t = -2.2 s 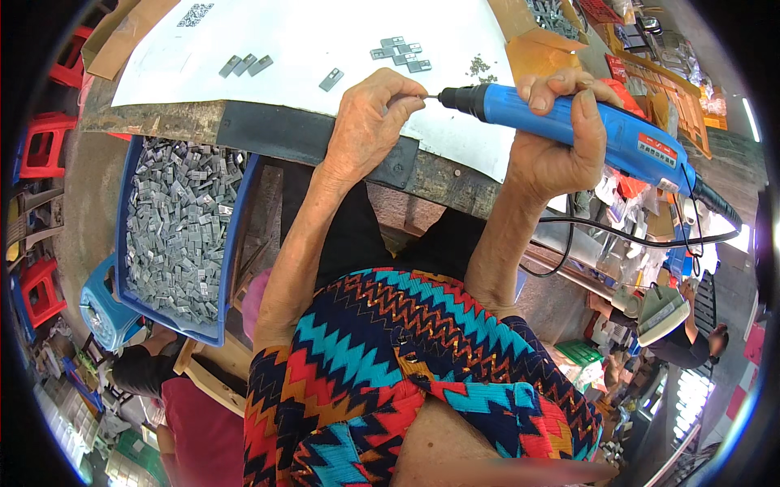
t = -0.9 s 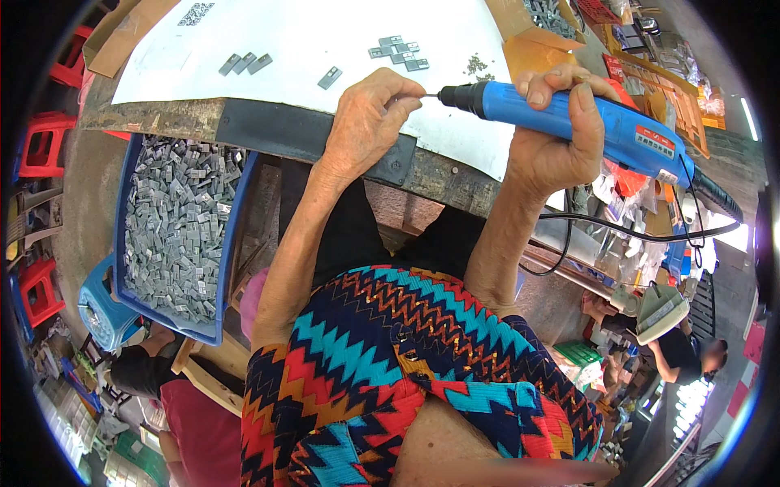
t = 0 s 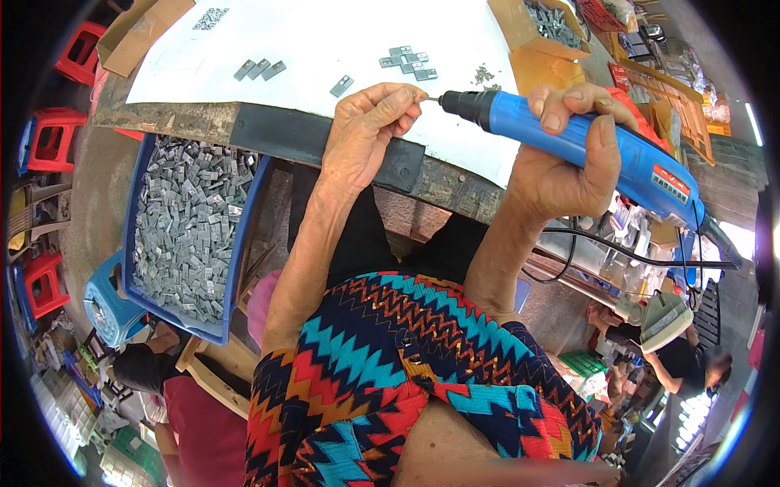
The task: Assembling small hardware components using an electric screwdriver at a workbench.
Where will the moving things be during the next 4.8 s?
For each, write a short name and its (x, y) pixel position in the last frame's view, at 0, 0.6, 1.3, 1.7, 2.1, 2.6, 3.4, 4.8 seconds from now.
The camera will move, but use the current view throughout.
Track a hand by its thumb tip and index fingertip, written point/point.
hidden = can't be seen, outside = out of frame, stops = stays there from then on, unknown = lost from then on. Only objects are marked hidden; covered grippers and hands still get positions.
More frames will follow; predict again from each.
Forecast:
blue electric screwdriver: (587, 146) (585, 142) (586, 139) (594, 149) (592, 151) (587, 153) (584, 149) (604, 165)
left hand: (408, 96)/(419, 96) (409, 96)/(423, 103) (402, 92)/(421, 102) (386, 93)/(387, 91) (366, 84)/(364, 76) (433, 117)/(430, 105) (434, 122)/(433, 117) (429, 83)/(436, 69)
right hand: (602, 127)/(623, 102) (597, 121)/(616, 96) (599, 116)/(619, 93) (609, 137)/(628, 110) (605, 134)/(620, 112) (599, 135)/(619, 112) (591, 126)/(599, 105) (610, 146)/(615, 134)

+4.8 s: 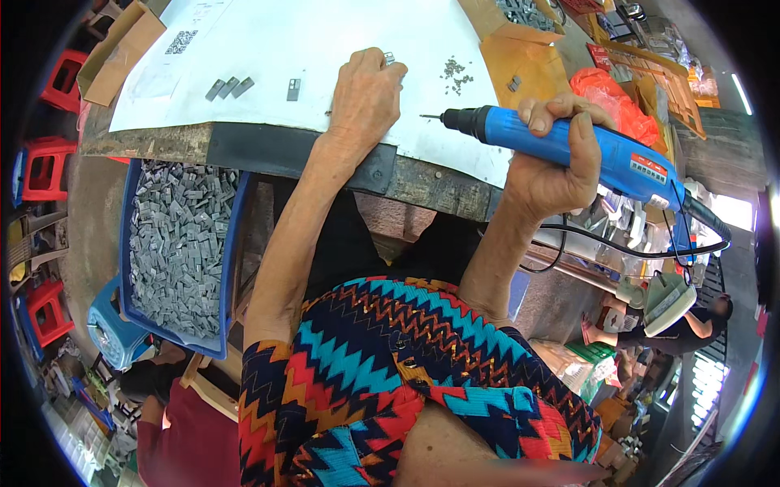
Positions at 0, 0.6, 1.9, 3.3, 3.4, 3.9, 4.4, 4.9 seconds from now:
blue electric screwdriver: (578, 144) (572, 141) (477, 44) (565, 150) (565, 150) (548, 124) (486, 50) (464, 42)
small gray metal plate: hidden (391, 88) (374, 107) stops
left hand: (397, 82)/(402, 68) (385, 94)/(387, 80) (371, 110)/(368, 101) (367, 101)/(370, 98) (367, 101)/(370, 98) (365, 101)/(368, 94) (370, 110)/(369, 100) (370, 110)/(368, 102)
right hand: (582, 123)/(587, 110) (574, 117)/(578, 104) (420, 27)/(431, 14) (549, 119)/(568, 102) (548, 119)/(567, 102) (528, 89)/(539, 75) (429, 29)/(440, 16) (406, 30)/(412, 19)

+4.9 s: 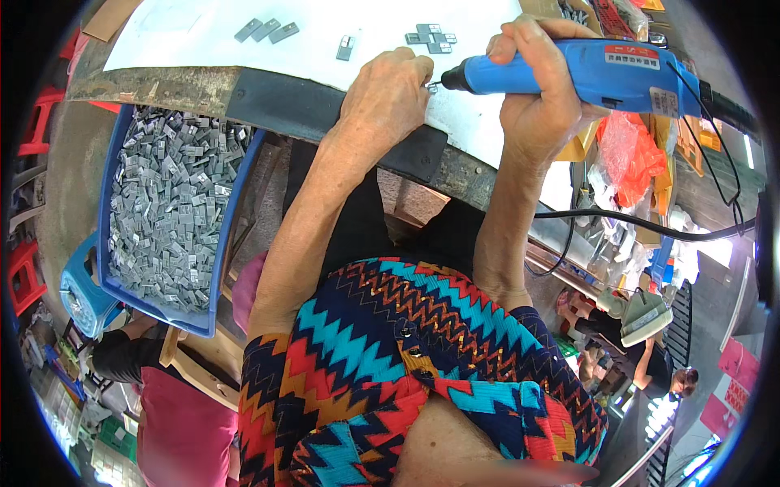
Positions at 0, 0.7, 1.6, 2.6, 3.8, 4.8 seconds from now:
blue electric screwdriver: (583, 72) (577, 68) (581, 70) (558, 67) (610, 143) (600, 177)
small gray metal plate: (430, 88) (432, 88) (438, 88) (431, 89) (431, 90) (347, 35)
left hand: (421, 88)/(420, 79) (422, 88)/(422, 79) (427, 89)/(424, 78) (423, 90)/(420, 80) (422, 89)/(413, 81) (347, 45)/(336, 42)
right hand: (530, 34)/(537, 25) (518, 26)/(530, 21) (516, 31)/(526, 25) (496, 34)/(520, 19) (567, 110)/(598, 89) (591, 169)/(609, 144)

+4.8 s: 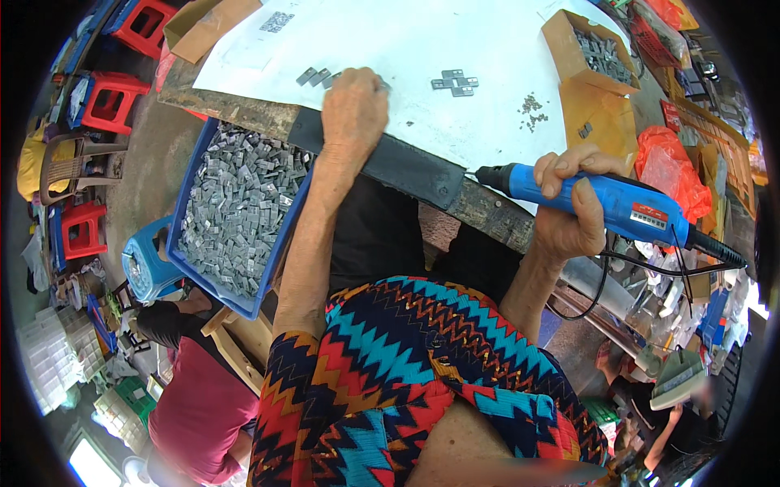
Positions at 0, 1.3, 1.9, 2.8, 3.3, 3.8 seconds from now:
blue electric screwdriver: (590, 198) (598, 209) (596, 205) (622, 192) (627, 151) (615, 162)
small gray metal plate: (381, 83) (362, 80) stops
small gray metal plate: (441, 84) (435, 109) (440, 112) (447, 117) (462, 128) (460, 128)
left hand: (385, 91)/(377, 88) (429, 112)/(426, 99) (426, 106)/(446, 99) (442, 116)/(447, 106) (455, 130)/(457, 119) (465, 139)/(469, 122)
right hand: (580, 190)/(598, 162) (579, 195)/(596, 172) (582, 190)/(599, 170) (613, 165)/(624, 152) (603, 119)/(619, 115) (611, 134)/(621, 127)

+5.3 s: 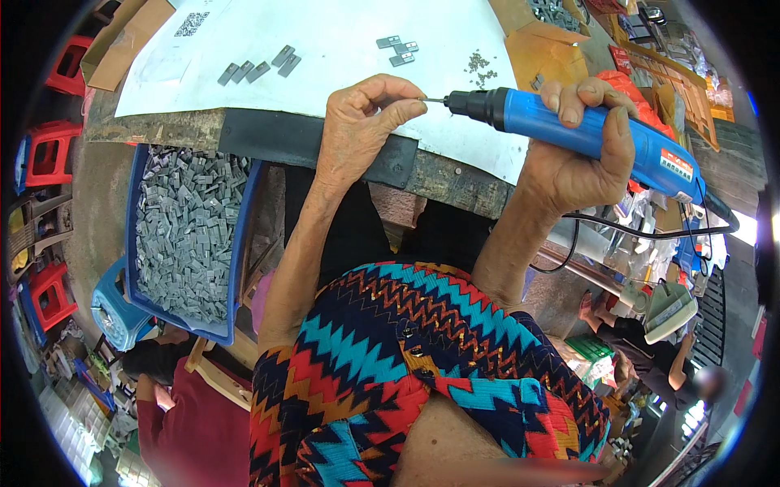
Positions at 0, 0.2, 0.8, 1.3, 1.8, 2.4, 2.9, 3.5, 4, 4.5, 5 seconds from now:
blue electric screwdriver: (587, 131) (588, 131) (581, 135) (588, 138) (587, 139) (590, 137) (568, 97) (538, 65) (529, 61) (519, 58) (507, 50)
left hand: (421, 110)/(420, 99) (422, 111)/(420, 99) (423, 110)/(427, 103) (427, 115)/(430, 106) (429, 114)/(434, 109) (423, 112)/(428, 99) (400, 101)/(399, 87) (400, 99)/(396, 93) stops
right hand: (619, 120)/(628, 99) (619, 121)/(630, 97) (609, 125)/(623, 99) (611, 124)/(623, 103) (606, 124)/(621, 97) (607, 118)/(615, 96) (550, 67)/(554, 48) (485, 38)/(493, 20) (475, 36)/(484, 20) (457, 37)/(468, 21) (438, 36)/(446, 20)

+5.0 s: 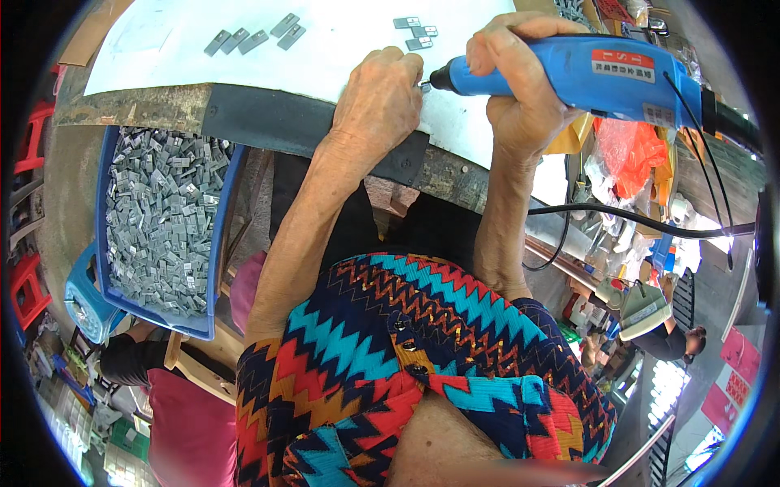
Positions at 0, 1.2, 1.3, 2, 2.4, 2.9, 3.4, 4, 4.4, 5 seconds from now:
blue electric screwdriver: (570, 73) (578, 135) (589, 141) (625, 152) (616, 130) (620, 145) (617, 159) (616, 160) (614, 158) (610, 153)
small gray metal plate: (424, 88) hidden hidden (419, 89) (418, 90) (395, 66) (360, 50) stops
left hand: (412, 89)/(411, 79) (417, 87)/(409, 81) (416, 86)/(407, 80) (413, 89)/(402, 80) (411, 90)/(401, 82) (383, 66)/(375, 61) (437, 98)/(445, 78) (441, 100)/(442, 88) (439, 99)/(434, 89) (436, 100)/(429, 90)
right hand: (497, 36)/(510, 21) (496, 95)/(538, 76) (502, 99)/(546, 78) (600, 110)/(622, 109) (594, 92)/(610, 91) (603, 107)/(619, 105) (607, 131)/(622, 117) (607, 133)/(618, 117) (604, 128)/(616, 113) (600, 123)/(609, 110)

